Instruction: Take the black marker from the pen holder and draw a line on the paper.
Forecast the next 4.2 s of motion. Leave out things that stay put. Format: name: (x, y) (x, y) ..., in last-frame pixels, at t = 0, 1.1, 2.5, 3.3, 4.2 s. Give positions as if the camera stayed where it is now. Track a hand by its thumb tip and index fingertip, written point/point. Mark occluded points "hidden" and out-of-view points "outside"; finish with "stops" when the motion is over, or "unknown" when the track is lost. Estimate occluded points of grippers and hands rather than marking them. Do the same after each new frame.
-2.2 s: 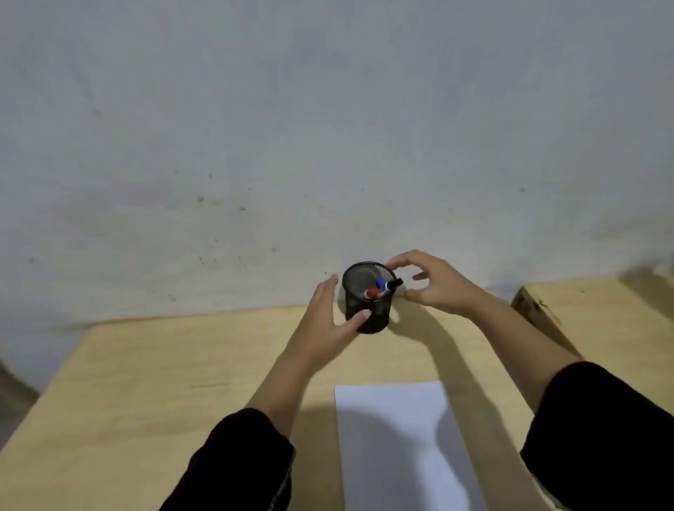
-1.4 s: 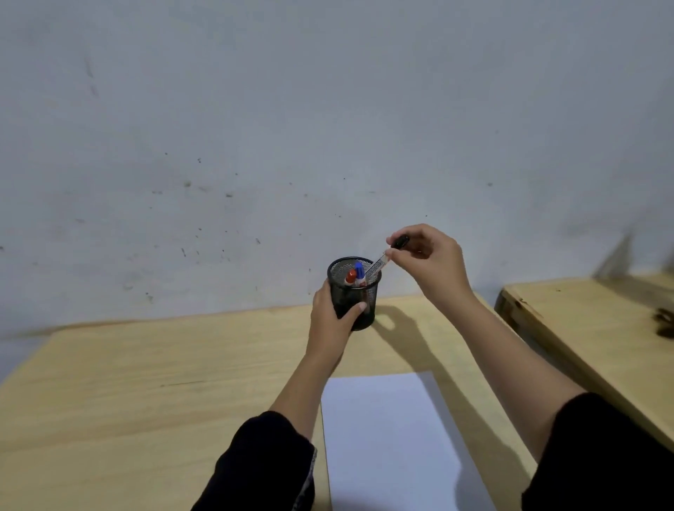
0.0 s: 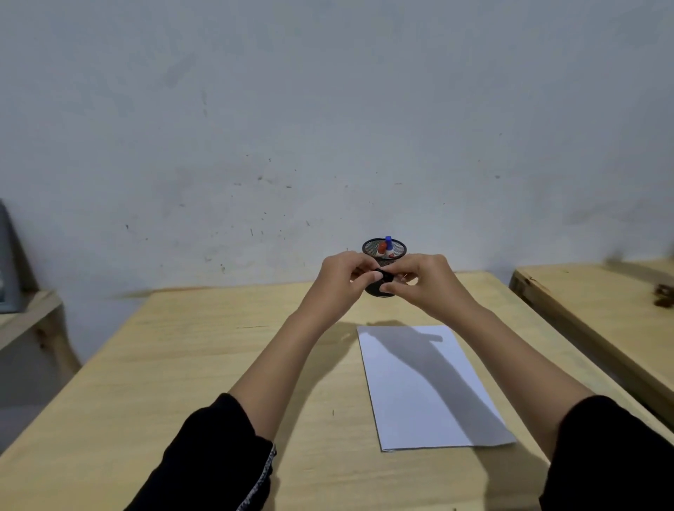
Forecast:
black marker: (402, 280) (400, 286) (417, 285) (389, 299) (402, 298)
black marker cap: (382, 276) (356, 296) (329, 322) stops
left hand: (377, 271)/(378, 269) (354, 299)/(359, 295) (368, 335)/(367, 321) (376, 362)/(371, 339) (376, 361)/(372, 341)
right hand: (381, 286)/(374, 274) (379, 284)/(378, 285) (396, 280)/(394, 282) (363, 308)/(371, 310) (373, 298)/(376, 301)

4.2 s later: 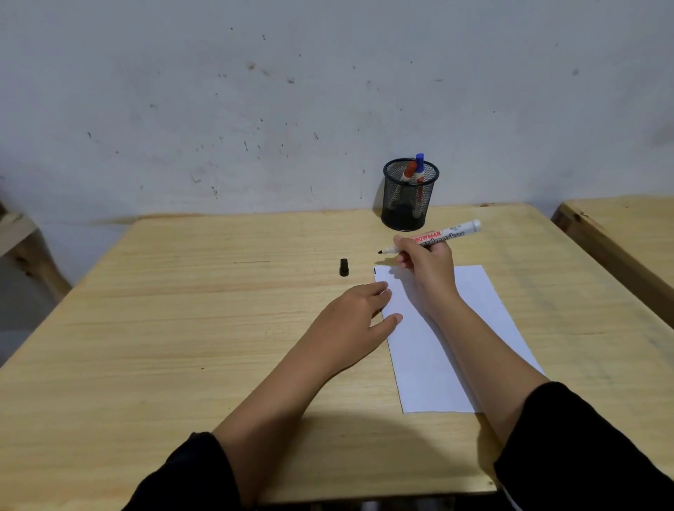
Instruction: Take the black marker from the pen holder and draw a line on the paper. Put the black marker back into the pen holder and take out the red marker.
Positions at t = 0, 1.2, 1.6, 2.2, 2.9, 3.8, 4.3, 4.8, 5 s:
black marker: (432, 237) (469, 222) (469, 213) (423, 180) (445, 153) (411, 190) stops
red marker: (402, 188) (402, 188) (402, 188) (402, 188) (402, 188) (402, 180) (419, 138) (449, 163) (448, 201)
black marker cap: (343, 268) (398, 237) (408, 229) (395, 139) (472, 119) (416, 169) stops
red marker cap: (410, 169) (410, 169) (410, 169) (410, 169) (410, 169) (406, 167) (439, 108) (456, 118) (437, 163)
left hand: (399, 311)/(393, 286) (389, 239)/(395, 238) (401, 233)/(407, 229) (394, 131)/(399, 129) (428, 201)/(408, 182) (425, 199)/(404, 182) (414, 202)/(395, 187) (394, 137)/(399, 141) (427, 128)/(421, 148)
right hand: (397, 236)/(399, 240) (425, 218)/(424, 228) (421, 214)/(432, 217) (431, 203)/(431, 192) (435, 162)/(441, 151) (398, 177)/(399, 167) (425, 124)/(430, 115) (441, 136)/(442, 118) (429, 177)/(425, 160)

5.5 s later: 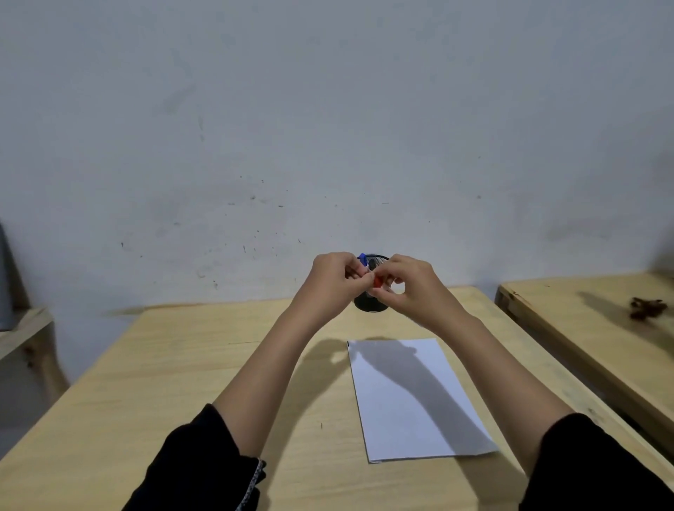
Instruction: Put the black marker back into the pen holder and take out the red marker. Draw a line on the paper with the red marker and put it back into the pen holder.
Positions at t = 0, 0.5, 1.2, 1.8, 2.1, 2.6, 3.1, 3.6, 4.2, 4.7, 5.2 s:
red marker: (388, 288) (379, 274) (396, 280) (393, 306) (395, 308) (391, 303) (377, 313) (374, 314) (372, 314) (382, 314) (411, 278)
red marker cap: (377, 280) (335, 269) (352, 289) (321, 343) (321, 344) (320, 345) (320, 345) (320, 345) (320, 345) (320, 345) (327, 346)
left hand: (371, 271)/(368, 278) (325, 266)/(330, 271) (346, 288)/(355, 287) (322, 349)/(322, 350) (332, 348)/(323, 348) (359, 370)/(357, 353) (364, 382)/(359, 356) (364, 383)/(360, 357) (364, 383)/(360, 359) (365, 384)/(361, 358) (355, 351)/(355, 333)
right hand: (372, 289)/(369, 285) (398, 285)/(398, 277) (391, 276)/(387, 273) (385, 308)/(383, 309) (386, 310)/(384, 311) (380, 304)/(384, 303) (356, 320)/(362, 319) (355, 322)/(360, 321) (355, 325)/(359, 322) (361, 322)/(366, 319) (389, 277)/(388, 281)

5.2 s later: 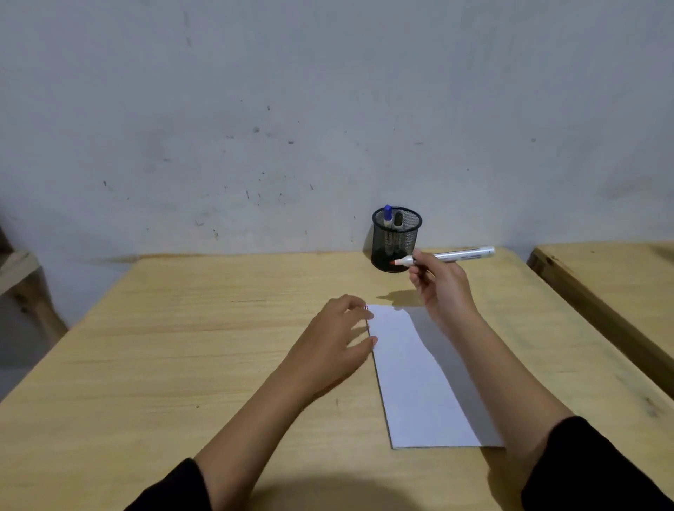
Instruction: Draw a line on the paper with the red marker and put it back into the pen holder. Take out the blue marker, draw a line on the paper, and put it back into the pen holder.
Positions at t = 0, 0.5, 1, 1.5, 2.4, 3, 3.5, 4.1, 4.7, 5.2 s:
red marker: (443, 257) (451, 283) (441, 285) (432, 286) (398, 265) (420, 214) (403, 240) (394, 249) stops
blue marker: (388, 231) (388, 231) (388, 231) (388, 231) (388, 231) (388, 231) (388, 231) (379, 240) (386, 223) (429, 212)
red marker cap: (339, 325) (347, 326) (373, 297) (382, 300) (388, 226) (433, 185) (412, 215) (395, 230) stops
blue marker cap: (388, 213) (388, 213) (388, 213) (388, 213) (388, 213) (388, 213) (388, 213) (379, 227) (389, 206) (432, 181)
left hand: (372, 334)/(372, 313) (344, 315)/(349, 323) (365, 296)/(371, 293) (379, 300)/(381, 293) (389, 227)/(391, 216) (398, 266)/(388, 246) (395, 269)/(383, 247) (396, 269)/(383, 249) (400, 269)/(387, 253) (385, 247)/(385, 245)
right hand: (414, 253)/(413, 258) (416, 288)/(419, 285) (400, 291)/(405, 286) (397, 298)/(394, 291) (399, 285)/(400, 271) (408, 225)/(415, 216) (396, 241)/(393, 239) (381, 244)/(382, 233) (385, 219)/(385, 215) (422, 203)/(426, 191)

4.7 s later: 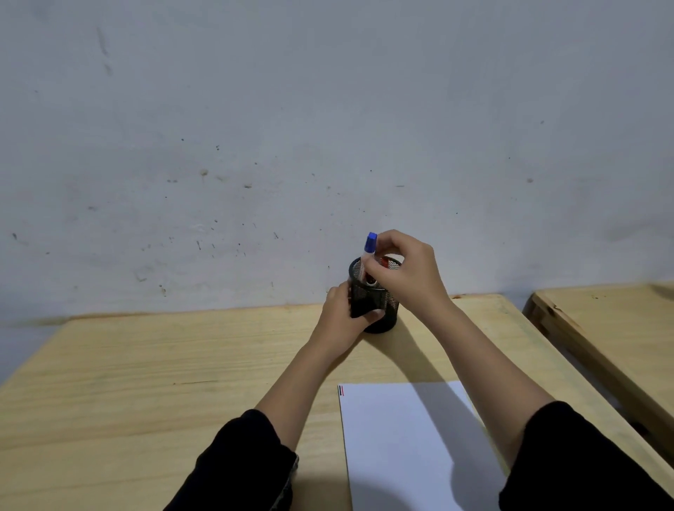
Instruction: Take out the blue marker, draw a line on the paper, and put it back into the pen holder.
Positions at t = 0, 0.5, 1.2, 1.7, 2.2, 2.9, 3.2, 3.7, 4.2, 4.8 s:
blue marker: (368, 261) (424, 267) (420, 393) (420, 379) (460, 386) (446, 376) (445, 372) (438, 374) (410, 349) (389, 351)
blue marker cap: (371, 242) (430, 229) (383, 391) (333, 385) (375, 388) (304, 384) (316, 384) (318, 380) (318, 387) (318, 387)
left hand: (387, 312)/(371, 288) (368, 294)/(368, 290) (389, 383)/(394, 387) (334, 365)/(341, 367) (366, 368)/(375, 372) (313, 380)/(318, 386) (323, 386)/(325, 382) (329, 384)/(321, 362) (359, 461)/(359, 429) (361, 463)/(351, 440)
right hand: (367, 256)/(366, 251) (416, 254)/(422, 240) (395, 401)/(395, 387) (430, 401)/(434, 382) (444, 412)/(427, 376) (419, 384)/(417, 373) (417, 378)/(415, 368) (413, 376)/(408, 371) (369, 357)/(378, 357) (356, 369)/(363, 364)

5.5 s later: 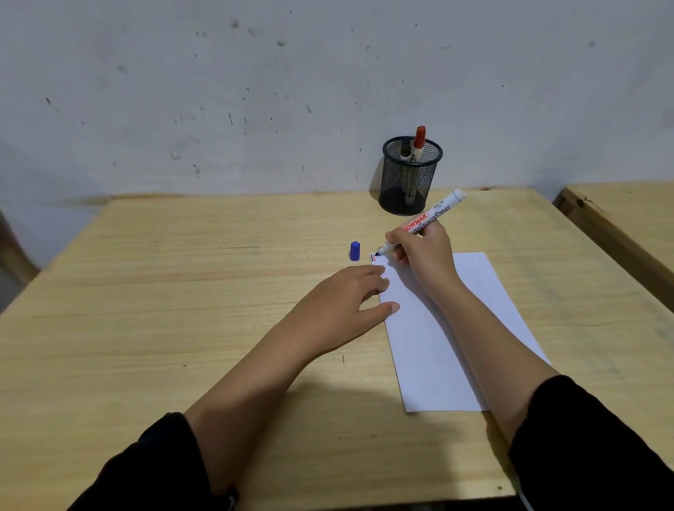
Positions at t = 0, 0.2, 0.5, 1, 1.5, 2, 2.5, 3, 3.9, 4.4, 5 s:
blue marker: (421, 221) (421, 221) (420, 222) (439, 219) (473, 199) (495, 198) (500, 199) (461, 178) (489, 103) (444, 140) (423, 169)
blue marker cap: (354, 251) (354, 251) (354, 251) (354, 251) (354, 243) (397, 208) (418, 202) (394, 170) (529, 77) (460, 120) (428, 151)
left hand: (397, 301)/(387, 289) (397, 300)/(385, 292) (398, 299)/(389, 287) (397, 301)/(392, 279) (366, 241)/(357, 247) (384, 200)/(395, 207) (409, 195)/(417, 196) (384, 163)/(390, 157) (426, 193)/(403, 162) (425, 186)/(405, 148) (413, 186)/(403, 162)
right hand: (389, 229)/(395, 231) (392, 231)/(397, 232) (391, 234)/(396, 236) (404, 220)/(408, 220) (430, 198)/(429, 202) (439, 194)/(451, 197) (443, 191)/(459, 193) (463, 177)/(457, 164) (463, 116)/(482, 98) (436, 147)/(438, 139) (439, 157)/(449, 138)

